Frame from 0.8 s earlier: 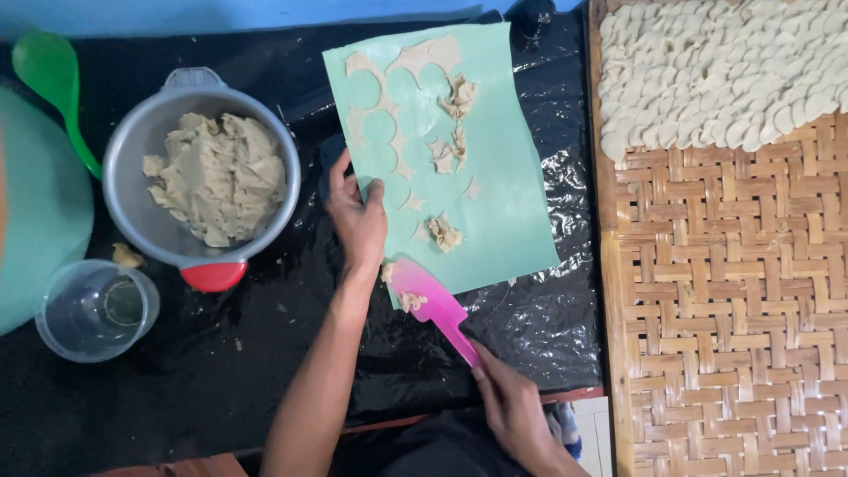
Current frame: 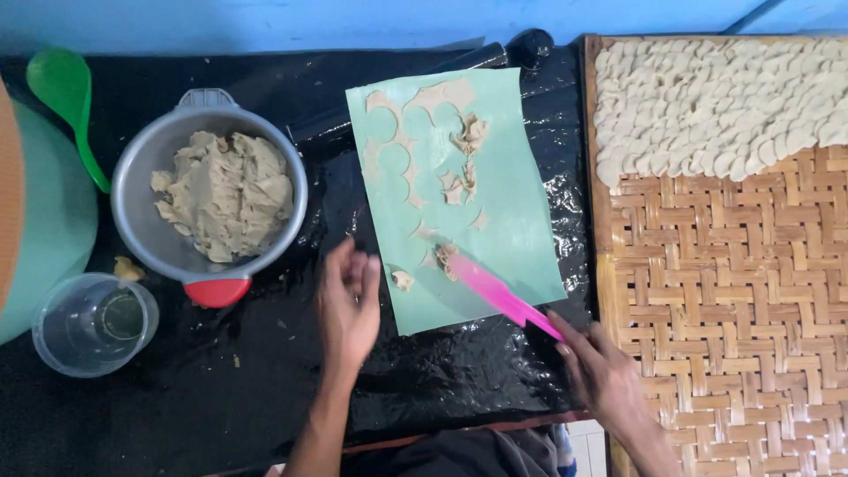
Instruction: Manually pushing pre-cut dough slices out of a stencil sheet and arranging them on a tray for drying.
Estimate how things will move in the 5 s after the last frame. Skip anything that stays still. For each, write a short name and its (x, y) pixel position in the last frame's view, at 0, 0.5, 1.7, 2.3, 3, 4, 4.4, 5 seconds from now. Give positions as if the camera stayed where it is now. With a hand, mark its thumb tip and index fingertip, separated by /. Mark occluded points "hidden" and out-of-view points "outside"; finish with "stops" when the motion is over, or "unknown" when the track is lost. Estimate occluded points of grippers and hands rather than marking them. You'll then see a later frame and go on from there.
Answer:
pink plastic spatula: (496, 291) (472, 243) (540, 184) (523, 158) (441, 149) (461, 231) (530, 280) (494, 239)
mint green plastic sheet: (457, 201) (456, 190) (449, 238) (441, 255) (443, 251) (457, 245) (457, 236) (461, 235)
clump of beige dough scraps: (448, 260) (434, 205) (438, 223) (438, 223) (438, 223) (447, 232) (445, 220) (440, 218)
left hand: (378, 264)/(353, 245) (398, 307)/(399, 307) (363, 325)/(364, 316) (342, 327)/(344, 319) (344, 320)/(346, 313) (357, 315)/(361, 307) stops
right hand: (563, 346)/(555, 310) (527, 298)/(518, 264) (566, 246)/(567, 233) (561, 214)/(559, 192) (501, 185)/(490, 160) (547, 250)/(516, 223) (583, 317)/(591, 307) (580, 312)/(553, 264)

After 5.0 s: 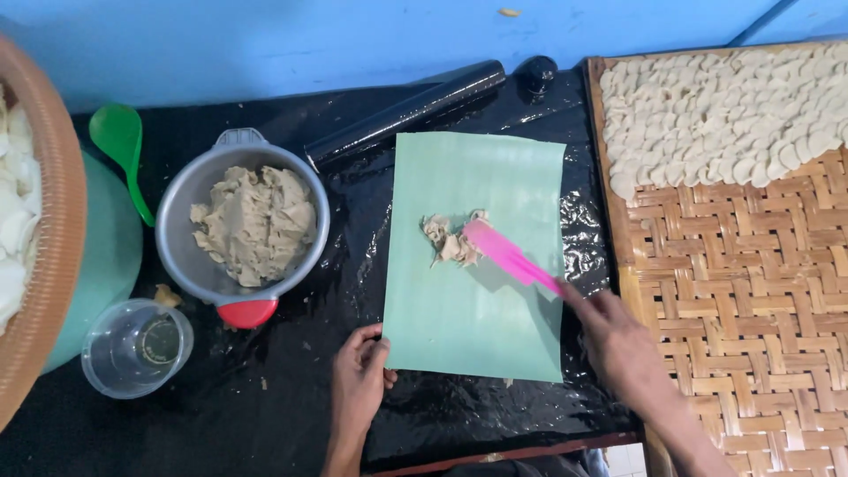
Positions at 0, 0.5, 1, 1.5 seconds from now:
pink plastic spatula: (509, 257) (515, 246) (511, 278) (474, 249)
clump of beige dough scraps: (456, 241) (462, 240) (457, 247) (465, 259)
left hand: (386, 338)/(389, 329) (404, 349)/(405, 338) (401, 345)/(403, 337) (401, 341)/(404, 331)
right hand: (601, 323)/(569, 277) (565, 301)/(561, 272) (577, 347)/(563, 304) (551, 266)/(524, 237)

